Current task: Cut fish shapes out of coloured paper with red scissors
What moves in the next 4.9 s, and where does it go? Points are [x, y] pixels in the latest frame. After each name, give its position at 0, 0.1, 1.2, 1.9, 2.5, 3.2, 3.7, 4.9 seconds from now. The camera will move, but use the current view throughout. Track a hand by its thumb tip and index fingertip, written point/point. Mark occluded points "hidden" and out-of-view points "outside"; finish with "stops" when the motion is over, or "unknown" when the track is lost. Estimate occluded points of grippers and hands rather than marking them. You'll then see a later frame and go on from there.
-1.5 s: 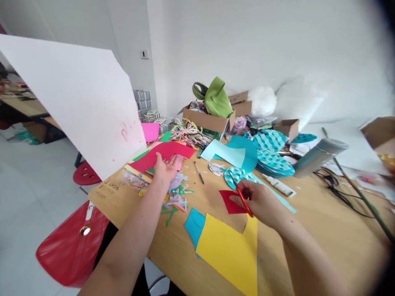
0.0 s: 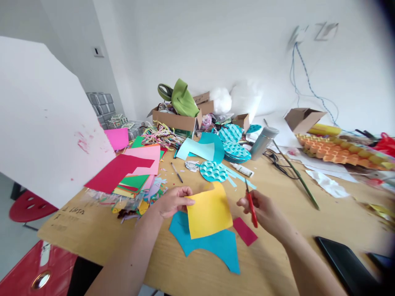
red scissors: hidden hidden [227, 195] [199, 219] [200, 216] [200, 217] [200, 216] [203, 214]
large yellow paper sheet: [209, 212] [206, 210] [203, 197] [184, 172] [194, 175] [194, 175] [198, 175] [199, 177]
left hand: [196, 204]/[190, 199] [195, 201]/[189, 196] [197, 201]/[191, 205] [179, 175]/[180, 177] [188, 179]/[189, 180] [191, 182]/[191, 182] [195, 190]/[195, 186] [197, 194]/[199, 187]

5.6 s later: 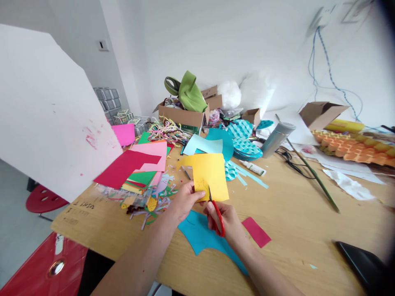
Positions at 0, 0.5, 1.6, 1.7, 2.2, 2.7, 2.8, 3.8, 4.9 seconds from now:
red scissors: [215, 215] [216, 214] [215, 214] [215, 214] [217, 213] [231, 226] [235, 216] [226, 199] [227, 197]
large yellow paper sheet: [209, 175] [209, 177] [210, 182] [210, 182] [212, 181] [198, 179] [198, 178] [205, 184] [204, 180]
left hand: [208, 194]/[208, 187] [209, 196]/[210, 188] [207, 189]/[207, 183] [206, 189]/[207, 184] [209, 193]/[210, 184] [201, 187]/[202, 177] [202, 188]/[202, 177] [204, 192]/[206, 179] [205, 192]/[183, 161]
right hand: [207, 201]/[207, 217] [207, 201]/[206, 215] [206, 202]/[207, 218] [207, 202]/[207, 219] [206, 203]/[212, 219] [218, 230]/[229, 239] [223, 217]/[229, 229] [217, 198]/[221, 213] [215, 199]/[226, 209]

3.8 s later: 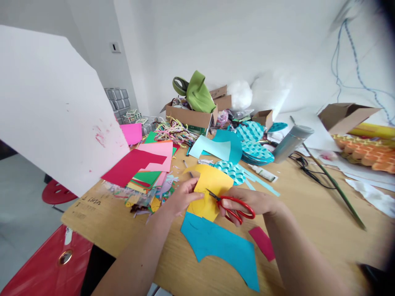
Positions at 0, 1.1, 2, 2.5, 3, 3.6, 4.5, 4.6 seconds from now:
red scissors: [231, 206] [233, 204] [231, 205] [230, 206] [233, 207] [235, 167] [166, 147] [184, 150]
large yellow paper sheet: [210, 187] [209, 183] [215, 187] [215, 191] [214, 191] [221, 187] [156, 165] [156, 166]
left hand: [208, 196]/[211, 182] [209, 196]/[188, 163] [211, 203]/[214, 189] [213, 205]/[216, 191] [211, 203]/[213, 188] [208, 199]/[211, 183] [202, 198]/[205, 183] [201, 198]/[201, 178]
right hand: [222, 203]/[226, 220] [220, 205]/[232, 216] [217, 210]/[233, 216] [215, 211]/[236, 214] [220, 211]/[240, 214] [219, 169]/[226, 168] [164, 150]/[166, 146] [177, 156]/[180, 153]

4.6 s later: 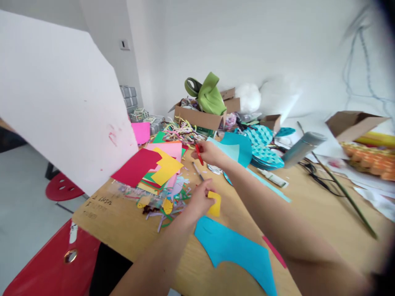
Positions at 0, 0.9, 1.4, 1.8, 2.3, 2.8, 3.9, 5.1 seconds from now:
red scissors: [199, 153] [287, 211] [290, 235] [278, 214] [289, 215] [311, 221] [265, 226] [251, 183]
small yellow paper piece: [214, 204] [312, 242] stops
blue paper sheet with curved cutouts: [236, 250] [237, 253] [237, 251] [233, 247] [236, 251] [227, 230] [231, 213] [220, 199]
left hand: [216, 202]/[215, 182] [228, 234]/[230, 220] [226, 253]/[230, 232] [221, 238]/[226, 228] [235, 261]/[231, 235] [230, 220]/[229, 215] [228, 195]/[224, 196] [217, 185]/[216, 187]
right hand: [192, 159]/[194, 155] [285, 215]/[286, 217] [276, 232]/[287, 235] [263, 204]/[271, 209] [275, 203]/[279, 211] [292, 205]/[291, 208] [249, 220]/[253, 221] [237, 183]/[240, 183]

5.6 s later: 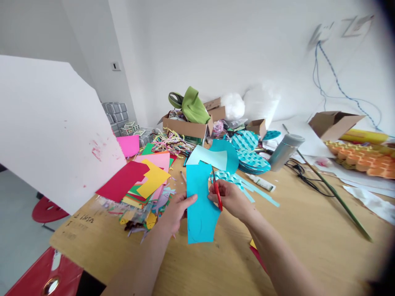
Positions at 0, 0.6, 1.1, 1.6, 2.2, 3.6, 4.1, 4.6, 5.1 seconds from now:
red scissors: [217, 191] [219, 198] [209, 215] [206, 216] [208, 211] [206, 211] [207, 212] [209, 213] [213, 214]
blue paper sheet with curved cutouts: [201, 204] [179, 184] [169, 179] [170, 179] [175, 176] [179, 177] stops
left hand: [199, 197]/[201, 199] [181, 183]/[183, 184] [172, 181]/[174, 183] [173, 182]/[175, 183] [185, 188]/[184, 184] [190, 192]/[190, 185] stops
right hand: [208, 197]/[212, 193] [203, 191]/[212, 201] [195, 211]/[203, 224] [191, 213]/[203, 223] [193, 208]/[206, 216] [190, 206]/[202, 216] [192, 207]/[203, 217] [194, 213]/[206, 220] [197, 212]/[209, 223]

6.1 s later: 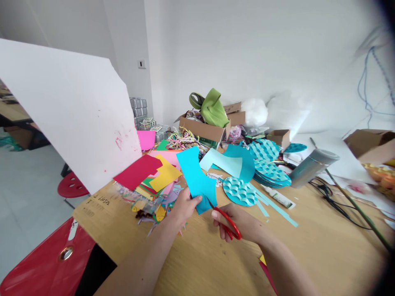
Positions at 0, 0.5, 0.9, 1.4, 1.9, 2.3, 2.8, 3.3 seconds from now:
right hand: [210, 215]/[218, 230] [210, 211]/[217, 226] [208, 210]/[216, 224] [212, 214]/[222, 230] [207, 212]/[219, 224] [206, 211]/[217, 223] [205, 217]/[214, 219] [208, 216]/[215, 223]

